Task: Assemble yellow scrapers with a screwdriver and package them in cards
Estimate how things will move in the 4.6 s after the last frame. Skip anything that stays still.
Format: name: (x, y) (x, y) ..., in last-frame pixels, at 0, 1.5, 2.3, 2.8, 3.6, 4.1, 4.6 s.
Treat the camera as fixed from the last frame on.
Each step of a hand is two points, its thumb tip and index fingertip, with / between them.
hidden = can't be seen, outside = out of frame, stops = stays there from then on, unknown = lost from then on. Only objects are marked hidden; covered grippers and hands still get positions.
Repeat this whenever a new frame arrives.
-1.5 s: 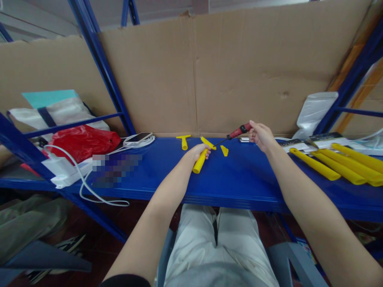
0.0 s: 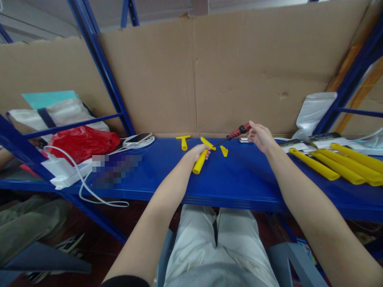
red and black screwdriver: (239, 132) (239, 132) (239, 133) (239, 135) (229, 148) (221, 155) (226, 156)
left hand: (209, 149)/(211, 148) (210, 150)/(211, 148) (210, 150)/(212, 148) (210, 149)/(211, 148) (209, 146)/(209, 145) (210, 146)/(211, 145) (214, 147)/(212, 138)
right hand: (247, 119)/(251, 126) (246, 121)/(253, 127) (246, 121)/(252, 128) (245, 123)/(254, 129) (232, 143)/(239, 145) (224, 156)/(230, 155) (254, 143)/(251, 144)

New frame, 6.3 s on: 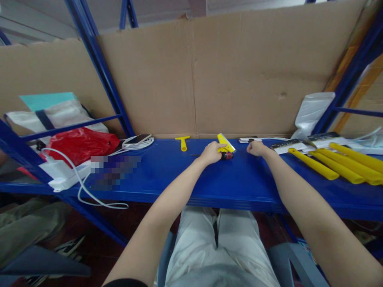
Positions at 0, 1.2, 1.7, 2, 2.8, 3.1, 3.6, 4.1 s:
right hand: (248, 151)/(247, 151) (247, 153)/(245, 154) (238, 147)/(237, 148) (230, 147)/(230, 148) (227, 145)/(229, 141) (227, 145)/(229, 140) (228, 143)/(228, 139) (230, 143)/(229, 137)

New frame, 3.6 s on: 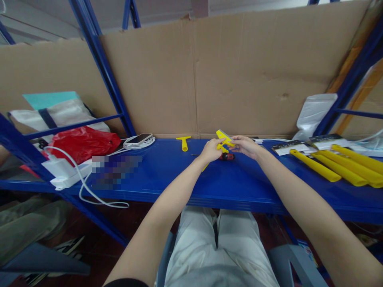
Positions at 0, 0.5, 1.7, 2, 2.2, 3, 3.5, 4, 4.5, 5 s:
yellow scraper: (222, 143) (223, 143) (214, 154) (213, 154) (214, 154) (218, 154) (219, 157) (219, 157) (219, 156) (213, 149)
thin metal scraper blade: hidden hidden hidden hidden hidden (242, 141) (229, 138) (229, 138) (228, 135) hidden
left hand: (218, 150)/(225, 139) (219, 153)/(229, 142) (218, 148)/(215, 136) (219, 148)/(215, 136) (219, 148)/(215, 136) (224, 149)/(222, 137) (228, 152)/(227, 140) (228, 152)/(228, 140) (228, 152)/(228, 138) (218, 144)/(214, 133)
right hand: (229, 143)/(229, 139) (231, 143)/(230, 137) (260, 150)/(256, 147) (259, 150)/(255, 148) (256, 149)/(254, 150) (245, 143)/(243, 143) (230, 140)/(233, 139) (228, 141)/(230, 139) (228, 138)/(230, 136) (225, 147)/(227, 144)

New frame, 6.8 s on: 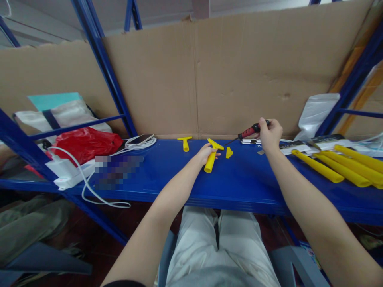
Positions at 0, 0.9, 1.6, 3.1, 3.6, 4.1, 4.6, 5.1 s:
red and black screwdriver: (250, 132) (248, 130) (246, 129) (240, 129) (241, 130) stops
left hand: (216, 151)/(213, 142) (220, 153)/(219, 144) (219, 153)/(221, 145) (215, 152)/(217, 145) stops
right hand: (260, 116)/(260, 123) (261, 115)/(258, 121) (255, 119)/(256, 122) (249, 118)/(252, 124) (248, 119)/(251, 125) (248, 120)/(256, 126) (251, 117)/(254, 125) (251, 117)/(255, 125)

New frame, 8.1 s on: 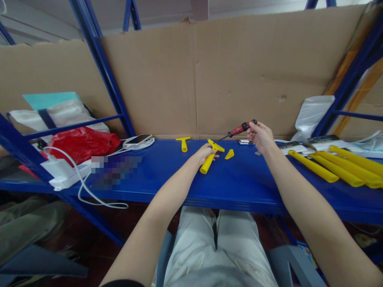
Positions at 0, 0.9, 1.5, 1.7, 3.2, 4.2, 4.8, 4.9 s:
red and black screwdriver: (240, 129) (241, 132) (241, 131) (243, 131) (224, 154) stops
right hand: (246, 120)/(252, 125) (247, 120)/(254, 127) (246, 120)/(253, 126) (249, 119)/(256, 126) (227, 150)/(234, 155) (248, 142)/(251, 145) (252, 139)/(258, 139) (250, 141)/(257, 140)

